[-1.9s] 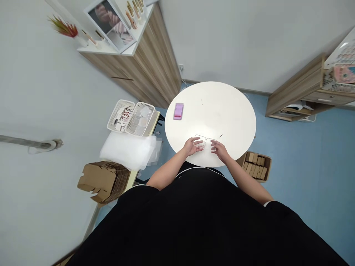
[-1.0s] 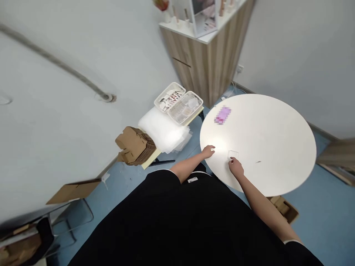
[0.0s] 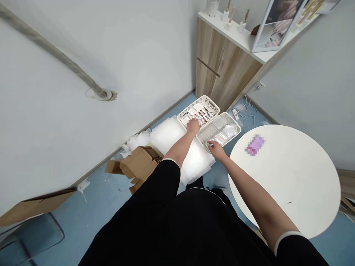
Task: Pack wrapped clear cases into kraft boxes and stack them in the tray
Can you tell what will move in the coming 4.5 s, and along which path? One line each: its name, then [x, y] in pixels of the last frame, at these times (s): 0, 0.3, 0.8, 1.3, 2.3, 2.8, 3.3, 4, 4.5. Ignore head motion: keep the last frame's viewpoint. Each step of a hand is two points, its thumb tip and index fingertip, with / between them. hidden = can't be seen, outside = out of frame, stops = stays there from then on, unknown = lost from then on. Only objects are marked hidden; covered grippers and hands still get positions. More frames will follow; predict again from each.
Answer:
clear plastic hinged case: [263, 194] [262, 195] [262, 195] [262, 195] [264, 196] [269, 204] stops
card of pink press-on nails: hidden [193, 117] [238, 166] [262, 202] [261, 200] [262, 201] [263, 200] hidden hidden
left hand: [200, 125]/[198, 122] [195, 123]/[196, 120] [234, 165]/[233, 159] [260, 204]/[258, 201] [261, 191]/[257, 181] [260, 205]/[260, 202] [252, 208]/[256, 203] [193, 177]/[192, 168] [192, 178]/[192, 173]
right hand: [209, 146]/[207, 142] [214, 148]/[211, 144] [244, 171]/[242, 169] unknown

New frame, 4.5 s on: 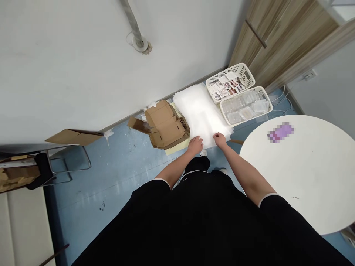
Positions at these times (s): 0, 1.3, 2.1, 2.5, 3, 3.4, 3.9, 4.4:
clear plastic hinged case: [270, 187] [270, 187] [261, 181] [253, 170] [251, 170] [252, 171] [252, 171] hidden
card of pink press-on nails: hidden hidden [257, 180] [249, 169] [251, 170] [252, 171] hidden hidden
white foam wrapping sheet: [201, 116] [258, 171] [260, 167] [256, 165] [260, 167] [261, 170] [262, 169] [261, 166]
left hand: [202, 144]/[202, 141] [244, 174]/[249, 175] [245, 167]/[250, 168] [242, 160]/[241, 156] [250, 169]/[249, 170] [248, 170]/[249, 171] [248, 173]/[251, 173] [249, 170]/[253, 171]
right hand: [213, 136]/[214, 137] [258, 183]/[262, 181] [256, 186]/[264, 182] [249, 174]/[253, 167] [246, 173]/[252, 166] [257, 178]/[262, 175] [256, 174]/[253, 173] [249, 176]/[247, 168]

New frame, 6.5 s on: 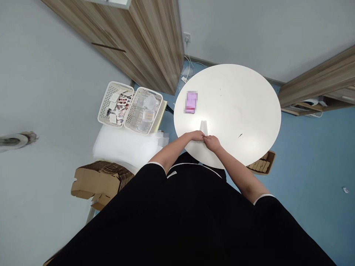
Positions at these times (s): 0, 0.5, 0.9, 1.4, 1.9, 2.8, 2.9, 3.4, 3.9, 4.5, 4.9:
left hand: [203, 141]/[205, 140] [200, 135]/[205, 133] [201, 130]/[206, 125] [199, 126]/[201, 121] [197, 124]/[201, 121] [197, 132]/[205, 130] [197, 132]/[205, 128] [198, 136]/[203, 129] [201, 139]/[202, 134] [197, 127]/[199, 126] [198, 135]/[202, 130]
right hand: [206, 141]/[203, 140] [205, 141]/[202, 140] [205, 137]/[202, 136] [206, 141]/[202, 139] [205, 139]/[202, 137] [203, 136]/[200, 134] [203, 136]/[200, 133] [203, 135]/[203, 132] [203, 133]/[202, 132] [205, 129]/[207, 125] [206, 139]/[208, 135]

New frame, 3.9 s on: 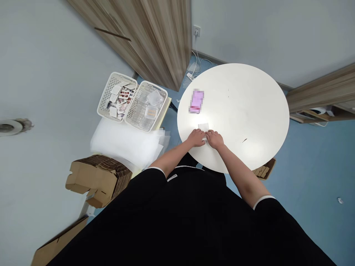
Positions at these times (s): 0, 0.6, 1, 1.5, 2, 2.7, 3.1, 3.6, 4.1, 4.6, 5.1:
kraft cardboard mailer box: [91, 182] [91, 182] [91, 182] [91, 182] [91, 182] [98, 183] [103, 181] [93, 178] [195, 142] [231, 144] [229, 143]
left hand: [203, 141]/[205, 135] [201, 127]/[203, 127] [201, 137]/[206, 131] [204, 151]/[206, 145] [184, 160]/[184, 155] [103, 207]/[100, 205] [102, 205]/[105, 203] [85, 209]/[77, 206] [178, 157]/[172, 141] [214, 156]/[213, 142] [215, 158]/[212, 143]
right hand: [207, 135]/[205, 133] [209, 131]/[211, 127] [209, 141]/[211, 137] [213, 150]/[212, 147] unknown

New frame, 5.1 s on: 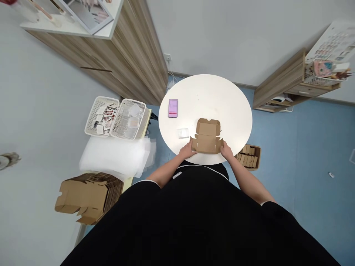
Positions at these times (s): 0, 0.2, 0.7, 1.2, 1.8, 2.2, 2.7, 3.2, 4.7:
kraft cardboard mailer box: [207, 137] [208, 134] [209, 132] [210, 131] [212, 131] [212, 133] [211, 135] stops
left hand: [197, 152]/[192, 140] [198, 148]/[193, 136] [199, 148]/[196, 131] unknown
right hand: [221, 146]/[222, 140] [219, 144]/[221, 139] [217, 144]/[221, 134] [220, 142]/[221, 133] [219, 137]/[219, 138] [218, 138]/[216, 139] [216, 140]/[216, 140] [217, 143]/[215, 139] [216, 145]/[216, 143]

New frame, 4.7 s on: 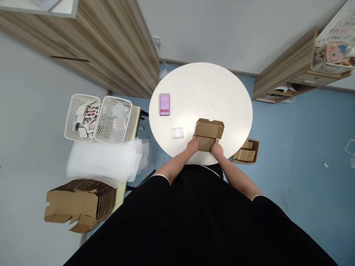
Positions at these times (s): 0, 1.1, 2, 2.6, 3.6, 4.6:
white foam wrapping sheet: [177, 132] [180, 141] [206, 117] [206, 137] [203, 138] hidden
kraft cardboard mailer box: [208, 135] [207, 129] [208, 123] [207, 127] [204, 135] [201, 140]
left hand: [198, 144]/[200, 135] [178, 141]/[176, 139] [204, 115]/[202, 112] [203, 135]/[206, 134] [196, 123]/[196, 120] [193, 144]/[193, 144]

